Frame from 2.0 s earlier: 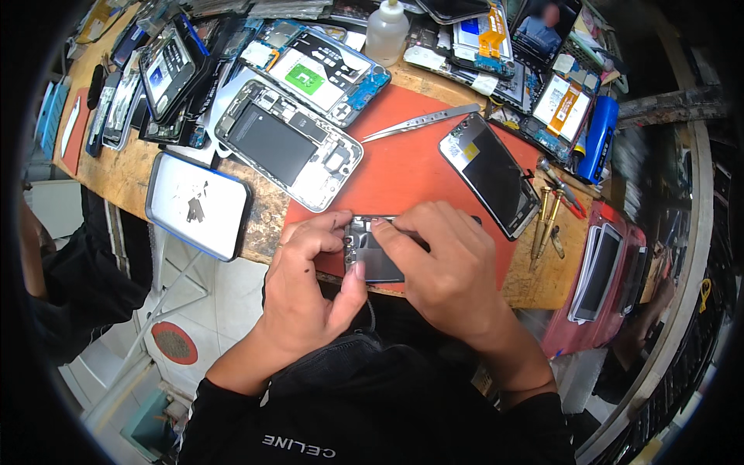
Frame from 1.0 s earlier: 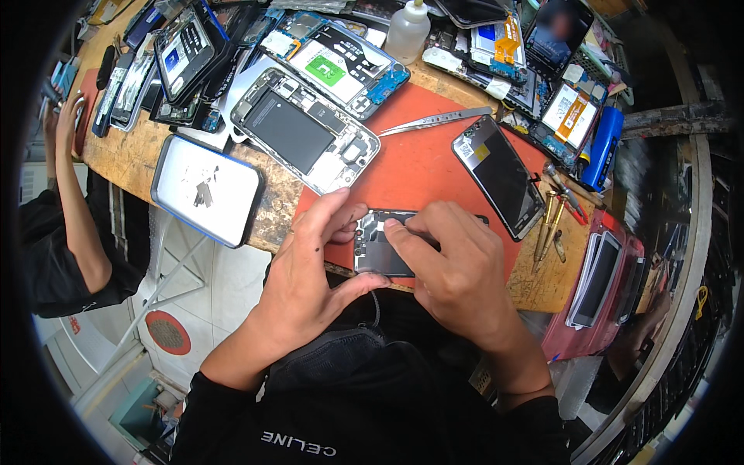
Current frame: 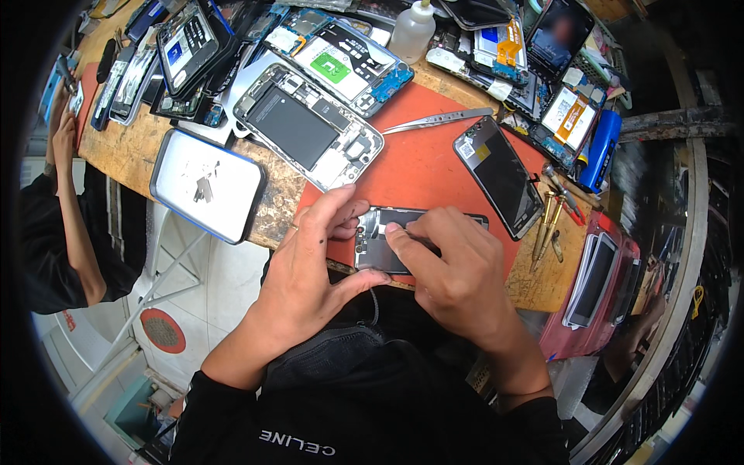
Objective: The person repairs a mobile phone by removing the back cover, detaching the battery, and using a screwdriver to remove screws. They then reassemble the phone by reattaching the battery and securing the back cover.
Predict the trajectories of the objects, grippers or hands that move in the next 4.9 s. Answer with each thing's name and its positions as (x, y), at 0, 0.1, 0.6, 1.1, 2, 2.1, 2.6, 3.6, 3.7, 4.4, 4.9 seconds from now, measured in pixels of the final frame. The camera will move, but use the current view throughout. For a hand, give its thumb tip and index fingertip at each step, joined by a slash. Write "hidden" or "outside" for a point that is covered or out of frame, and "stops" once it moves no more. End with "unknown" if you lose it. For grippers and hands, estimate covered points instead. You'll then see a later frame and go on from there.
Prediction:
phone screen panel with silver-edged back: (416, 242) (416, 242) (419, 242) (419, 240) (424, 233) (424, 233) (425, 234) (414, 199) stops
flat metal pry blade: (421, 241) (422, 241) (426, 245) (430, 247) (400, 302) (394, 298) (468, 306) (472, 285) (469, 279) (449, 319) (450, 310)
left hand: (382, 283)/(349, 185) (383, 282)/(350, 184) (383, 282)/(352, 186) (383, 283)/(352, 188) (371, 303)/(369, 282) (357, 295)/(352, 290) (370, 277)/(369, 197) (371, 278)/(380, 243) (373, 275)/(389, 245) (370, 277)/(387, 249) (370, 278)/(386, 252)
right hand: (400, 252)/(398, 232) (402, 251)/(399, 233) (406, 255)/(403, 237) (409, 258)/(406, 238) (417, 307)/(406, 286) (421, 310)/(407, 289) (433, 293)/(438, 280) (432, 273)/(432, 268) (428, 272)/(429, 265) (420, 293)/(422, 283) (421, 297)/(422, 283)

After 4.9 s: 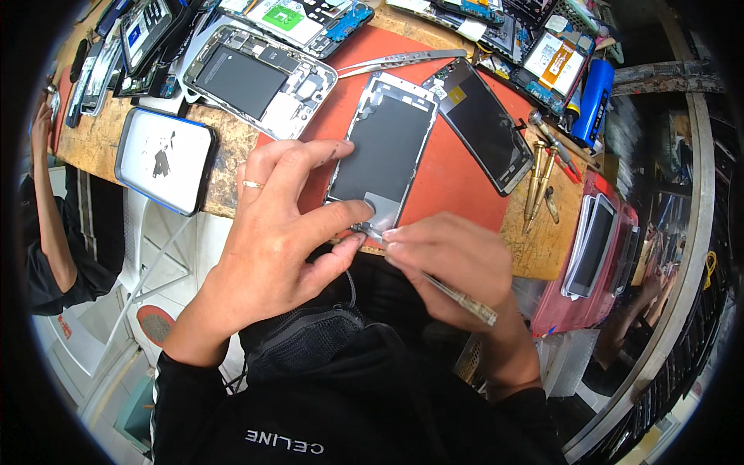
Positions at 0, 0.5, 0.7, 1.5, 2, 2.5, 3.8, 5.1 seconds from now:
flat metal pry blade: (430, 279) (399, 278) (403, 278) (389, 277) (383, 278) (414, 285) (375, 278) (381, 274)
right hand: (396, 265)/(395, 248) (391, 272)/(389, 263) (393, 272)/(392, 265) (381, 275)/(379, 266) (377, 274)/(377, 266) (385, 261)/(380, 249) (368, 276)/(373, 270) (372, 267)/(370, 260)

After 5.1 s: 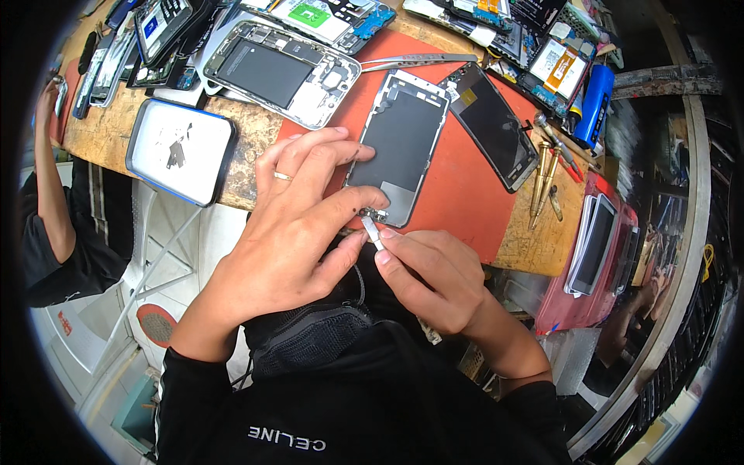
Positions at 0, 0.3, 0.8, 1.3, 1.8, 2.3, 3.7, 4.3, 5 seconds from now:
flat metal pry blade: (394, 267) (397, 263) (415, 279) (446, 245) (407, 269) (399, 268) (432, 268) (392, 266) (393, 265)
right hand: (385, 261)/(385, 253) (385, 253)/(389, 244) (396, 256)/(394, 245) (403, 237)/(402, 224) (396, 256)/(394, 242) (390, 261)/(391, 250) (403, 245)/(401, 234) (385, 262)/(389, 252) (390, 259)/(392, 252)

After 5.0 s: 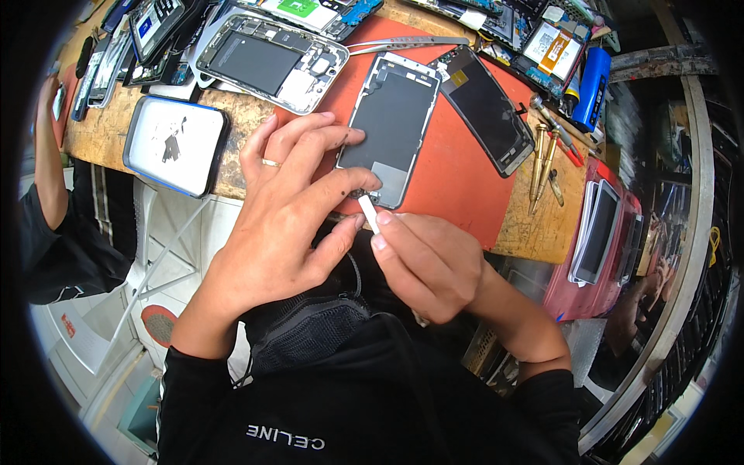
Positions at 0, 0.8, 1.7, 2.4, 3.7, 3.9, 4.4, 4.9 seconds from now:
phone screen panel with silver-edged back: (388, 130) (390, 130) (389, 132) (389, 132) (389, 132) (391, 139) (569, 209) outside
flat metal pry blade: (389, 253) (412, 262) (443, 138) (401, 189) (419, 194) (460, 203) (588, 235) outside
small sensor flex cable: (364, 194) (364, 194) (359, 203) (325, 229) (293, 221) (252, 201) (276, 189) (345, 151)
left hand: (339, 226)/(361, 190) (344, 225)/(365, 185) (331, 212)/(342, 195) (319, 235)/(325, 255) (290, 229)/(295, 235) (246, 202)/(234, 196) (268, 183)/(265, 187) (337, 151)/(325, 148)
right hand: (387, 247)/(388, 239) (394, 248)/(394, 232) (408, 153)/(409, 145) (368, 224)/(345, 211) (369, 221)/(370, 201) (371, 232)/(373, 202) (575, 190)/(602, 146) outside

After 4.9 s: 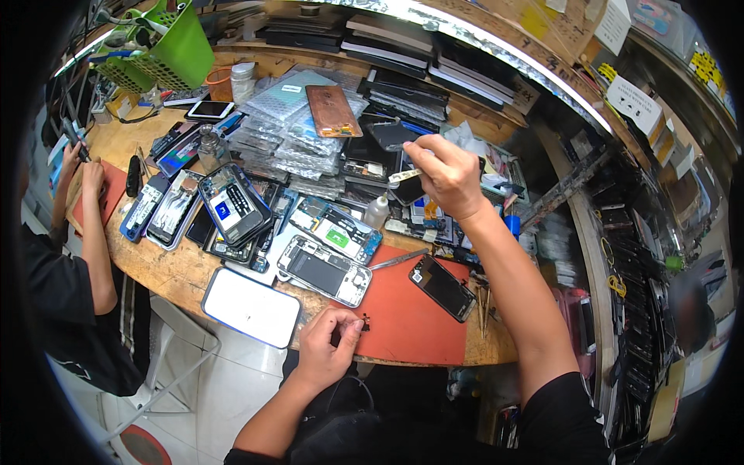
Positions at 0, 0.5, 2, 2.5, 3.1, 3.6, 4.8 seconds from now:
flat metal pry blade: (413, 173) hidden (457, 255) stops
black phone screen with yellow sticker: (442, 288) (442, 288) (408, 333) (409, 334) (412, 336) stops
small sensor flex cable: (365, 323) (359, 331) (385, 316) (377, 326) (374, 331) (375, 329) (377, 323)
left hand: (361, 323)/(353, 322) (351, 330)/(344, 325) (355, 355)/(357, 344) (365, 359)/(365, 346) (366, 356)/(370, 341) (361, 357)/(366, 337) (360, 356)/(365, 335)
right hand: (417, 159)/(408, 148) (482, 248)/(479, 238) (390, 310)/(399, 309) (388, 316)/(397, 312) stops

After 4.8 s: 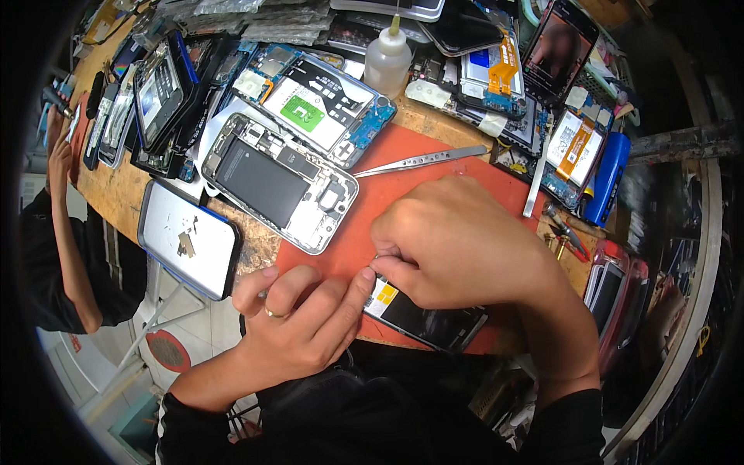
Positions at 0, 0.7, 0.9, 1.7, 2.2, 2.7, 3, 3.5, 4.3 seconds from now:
brass precision screwdriver: hidden hidden hidden hidden (547, 270) (521, 267) (505, 266) (478, 263) (464, 283)
left hand: (343, 306)/(355, 278) (360, 310)/(372, 277) (356, 312)/(370, 281) (373, 304)/(370, 287) (363, 303)/(359, 244) (313, 343)/(326, 340) (185, 248)/(182, 244) (218, 220)/(213, 219) (204, 214)/(199, 210)
right hand: (394, 256)/(416, 256) (405, 259)/(419, 254) (421, 225)/(436, 224) (507, 180)/(503, 171) (605, 149)/(604, 142) (544, 238)/(554, 239) (545, 212)/(542, 195) (448, 290)/(472, 258) (451, 298)/(466, 266)

